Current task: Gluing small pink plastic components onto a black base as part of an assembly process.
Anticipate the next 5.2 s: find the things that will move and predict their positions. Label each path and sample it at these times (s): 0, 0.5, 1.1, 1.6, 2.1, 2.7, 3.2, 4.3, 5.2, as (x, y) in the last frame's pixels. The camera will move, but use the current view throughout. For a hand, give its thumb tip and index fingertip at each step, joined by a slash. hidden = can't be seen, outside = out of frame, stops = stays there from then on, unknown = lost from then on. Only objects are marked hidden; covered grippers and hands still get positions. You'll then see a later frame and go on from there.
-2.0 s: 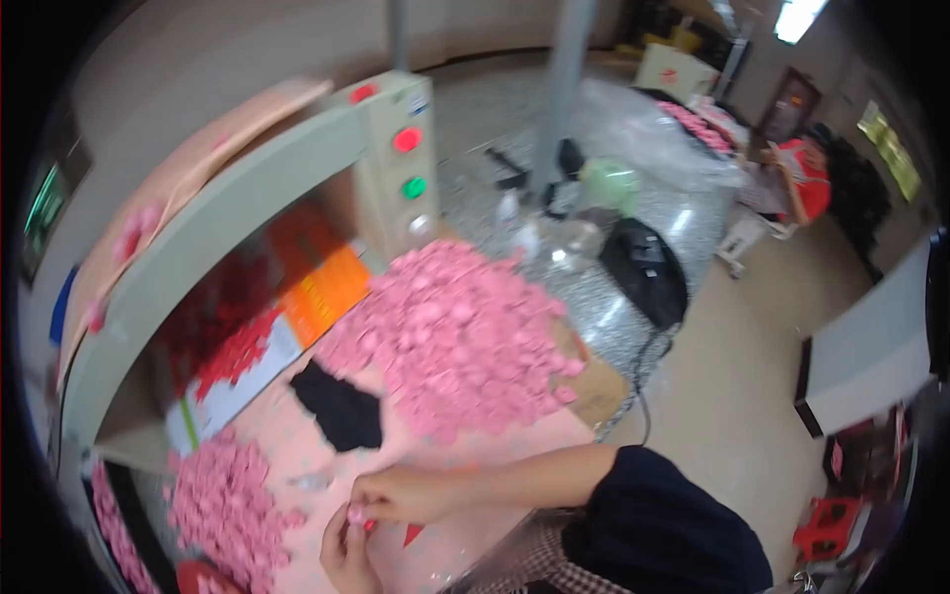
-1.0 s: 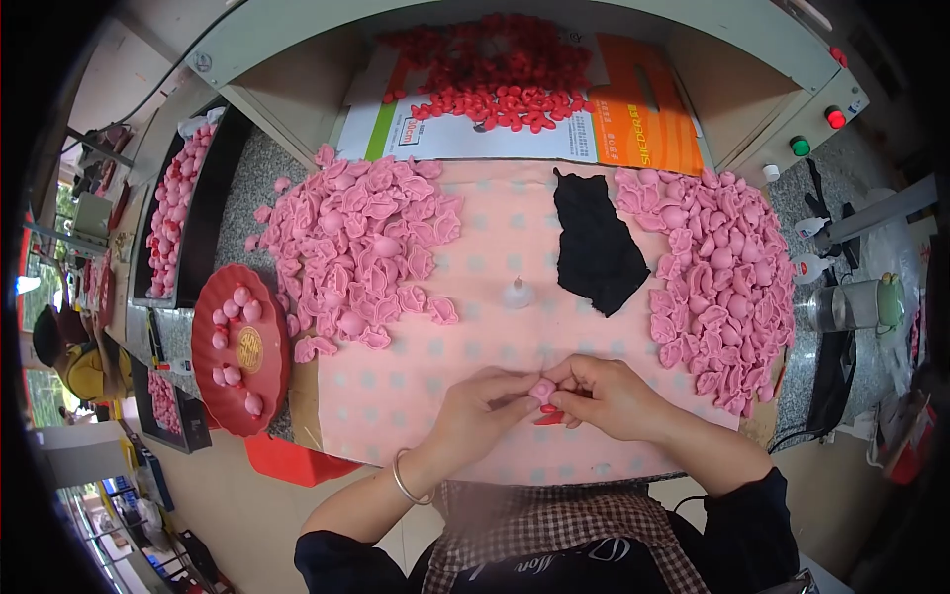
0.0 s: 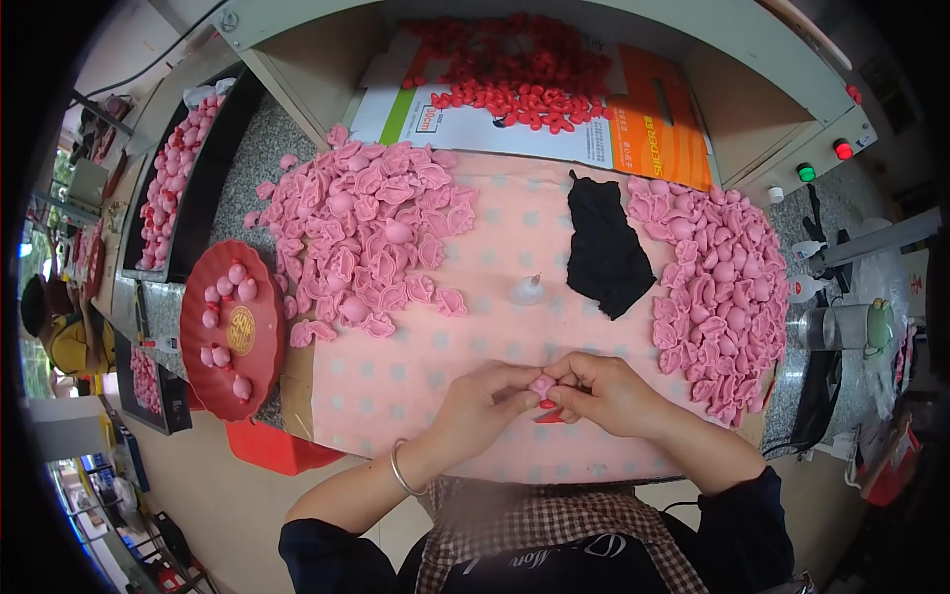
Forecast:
pink round toy figure with red feet: (543, 389) (655, 414) (651, 374) (605, 385) (558, 398) (549, 401) (547, 410) (593, 411) (580, 415)
left hand: (536, 400)/(542, 373) (645, 436)/(648, 374) (639, 399)/(646, 343) (614, 420)/(608, 366) (571, 422)/(570, 374) (567, 423)/(559, 387) (558, 429)/(552, 390) (594, 444)/(598, 381) (567, 420)/(589, 379)
right hand: (553, 393)/(543, 383) (659, 446)/(677, 400) (662, 403)/(682, 367) (633, 388)/(633, 370) (584, 398)/(580, 383) (580, 401)/(576, 382) (572, 412)/(568, 392) (579, 465)/(607, 359) (582, 448)/(600, 398)

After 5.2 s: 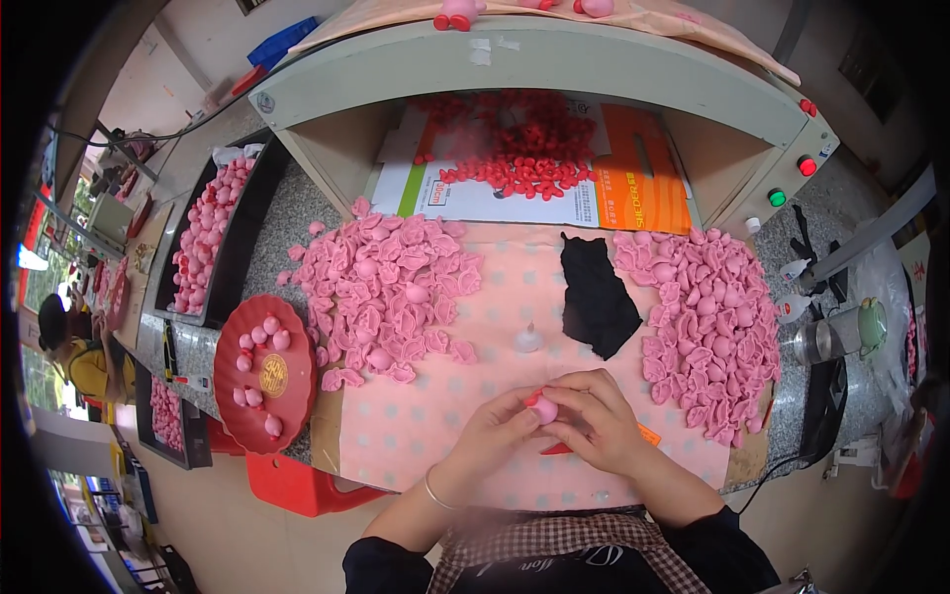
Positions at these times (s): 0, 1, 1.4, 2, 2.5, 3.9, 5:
pink round toy figure with red feet: (542, 407) (530, 401) (532, 399) (526, 411) (546, 408) (553, 407) (488, 399)
small white glue bottle: (527, 340) (527, 340) (527, 340) (527, 340) (527, 340) (527, 340) (622, 320)
left hand: (532, 409)/(550, 386) (522, 414)/(532, 372) (538, 421)/(535, 371) (533, 432)/(534, 387) (549, 428)/(555, 388) (549, 419)/(557, 381) (462, 393)/(491, 372)
right hand: (546, 431)/(549, 392) (541, 418)/(541, 392) (551, 413)/(551, 394) (543, 419)/(549, 376) (538, 440)/(540, 381) (568, 417)/(568, 393) (579, 332)/(571, 304)

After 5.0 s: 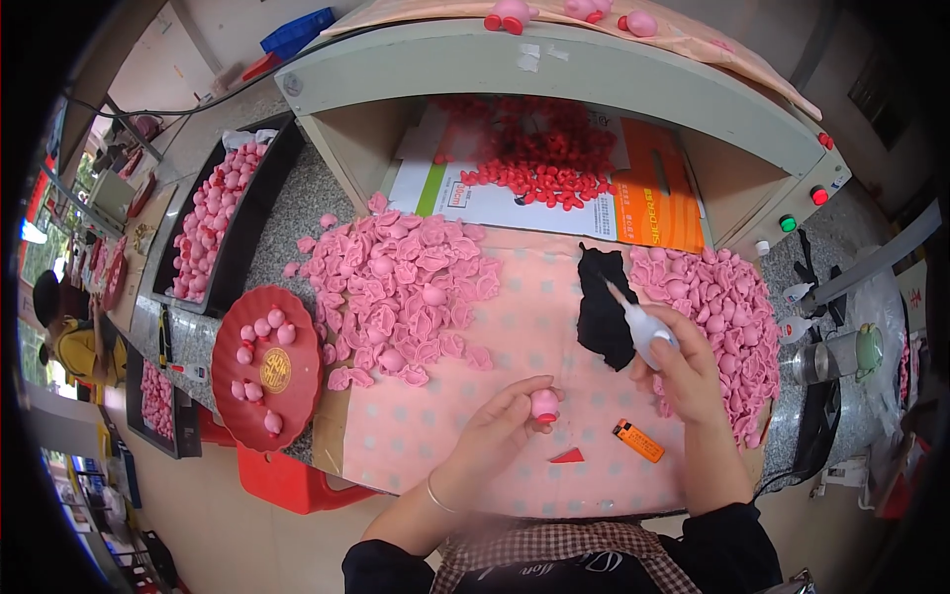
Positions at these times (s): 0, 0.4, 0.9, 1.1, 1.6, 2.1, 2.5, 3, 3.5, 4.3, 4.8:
pink round toy figure with red feet: (545, 405) (561, 398) (563, 389) (562, 387) (566, 389) (564, 391) (566, 391) (563, 397) (537, 394) (549, 399) (549, 390)
small white glue bottle: (649, 333) (644, 391) (633, 395) (630, 393) (632, 393) (631, 394) (633, 393) (636, 383) stops
left hand: (521, 399)/(547, 378) (539, 390)/(563, 370) (542, 383)/(564, 363) (542, 381)/(564, 362) (546, 384)/(567, 364) (545, 385)/(567, 365) (548, 385)/(570, 367) (540, 394)/(562, 374) (512, 385)/(542, 375) (526, 396)/(549, 371) (526, 383)/(543, 357)
right hand: (643, 342)/(632, 315) (664, 395)/(657, 375) (640, 396)/(648, 378) (636, 393)/(644, 376) (642, 391)/(649, 377) (640, 392)/(647, 379) (645, 388)/(650, 377) (656, 379)/(646, 372) (661, 367)/(646, 368) stops

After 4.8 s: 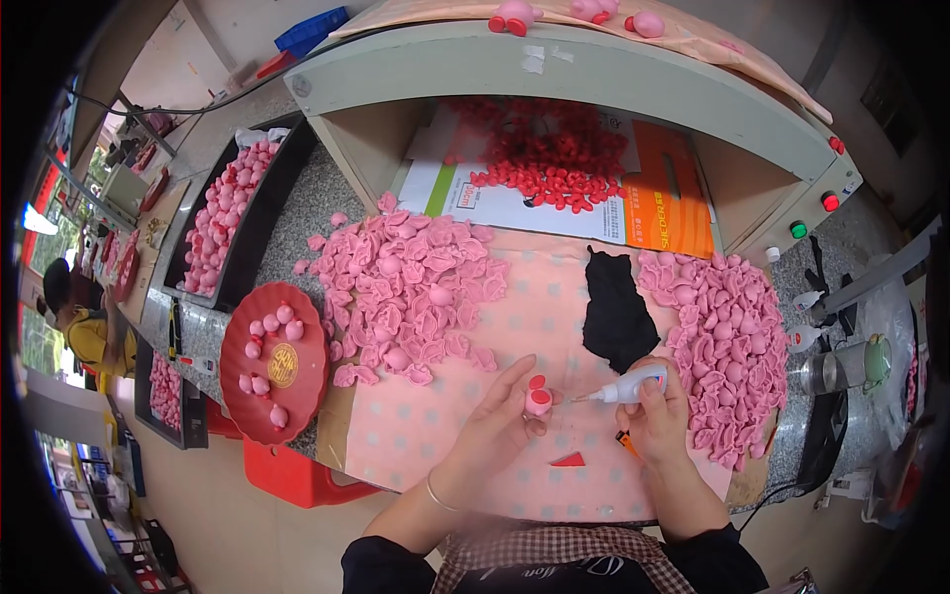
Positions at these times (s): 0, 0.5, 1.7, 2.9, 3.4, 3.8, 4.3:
pink round toy figure with red feet: (537, 396) (532, 396) (534, 396) (543, 402) (541, 484) (557, 501) (551, 494)
small white glue bottle: (632, 388) (624, 393) (620, 393) (563, 401) stops
black cloth: (617, 310) (617, 310) (617, 310) (627, 306) (660, 353) (592, 448) (583, 449)
left hand: (514, 389)/(533, 362) (506, 387)/(534, 371) (510, 387)/(537, 372) (520, 409)/(533, 382) (536, 501)/(540, 462) (556, 513)/(558, 490) (552, 508)/(554, 486)
right hand: (648, 380)/(637, 372) (629, 394)/(624, 383) (627, 395)/(622, 384) (649, 378)/(650, 349) (720, 395)/(720, 388) (613, 510)/(612, 505) (569, 515)/(570, 508)

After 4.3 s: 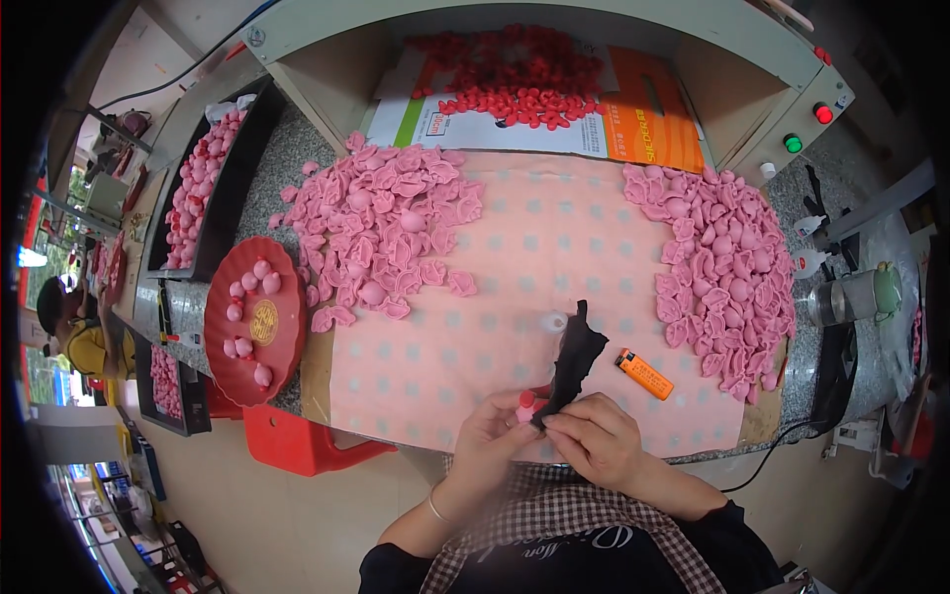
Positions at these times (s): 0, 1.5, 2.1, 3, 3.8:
pink round toy figure with red feet: (528, 408) (554, 417) (554, 408) (517, 414) (499, 409)
black cloth: (573, 364) (575, 361) (583, 353) (639, 306) (639, 306)
small red triangular scraper: (557, 380) (557, 380) (557, 380) (546, 386) (516, 412)
left hand: (532, 427)/(532, 397) (561, 435)/(558, 402) (556, 426)/(559, 392) (519, 427)/(519, 400) (499, 421)/(502, 393)
right hand: (553, 433)/(551, 421) (588, 410)/(575, 403) (631, 381)/(609, 371) (549, 396)/(547, 382) (527, 415)/(511, 403)

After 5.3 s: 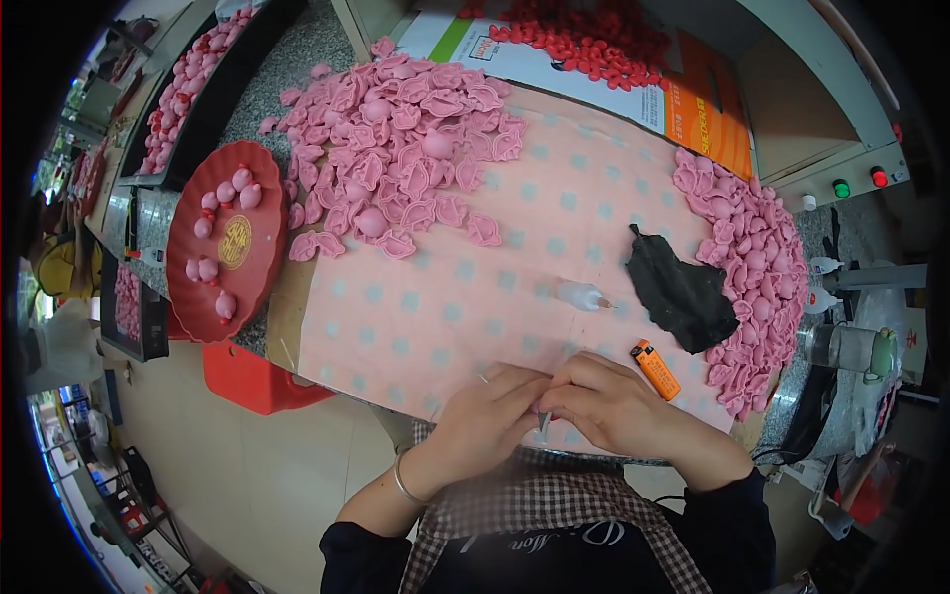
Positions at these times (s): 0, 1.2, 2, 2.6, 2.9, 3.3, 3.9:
pink round toy figure with red feet: (537, 407) (546, 406) (459, 489) (433, 539) (472, 534) (581, 484) (690, 408)
small red triangular scraper: (545, 423) (574, 399) (538, 467) (488, 544) (498, 573) (627, 486) (719, 386)
left hand: (539, 419)/(549, 384) (544, 417)/(554, 386) (469, 500)/(478, 465) (433, 551)/(443, 523) (473, 548)/(489, 517) (644, 462)/(661, 414) (683, 423)/(698, 395)
right hand: (563, 411)/(551, 405) (588, 395)/(575, 385) (506, 517)/(470, 513) (528, 533)/(503, 528) (518, 558)/(509, 552) (671, 469)/(660, 456) (719, 400)/(715, 393)

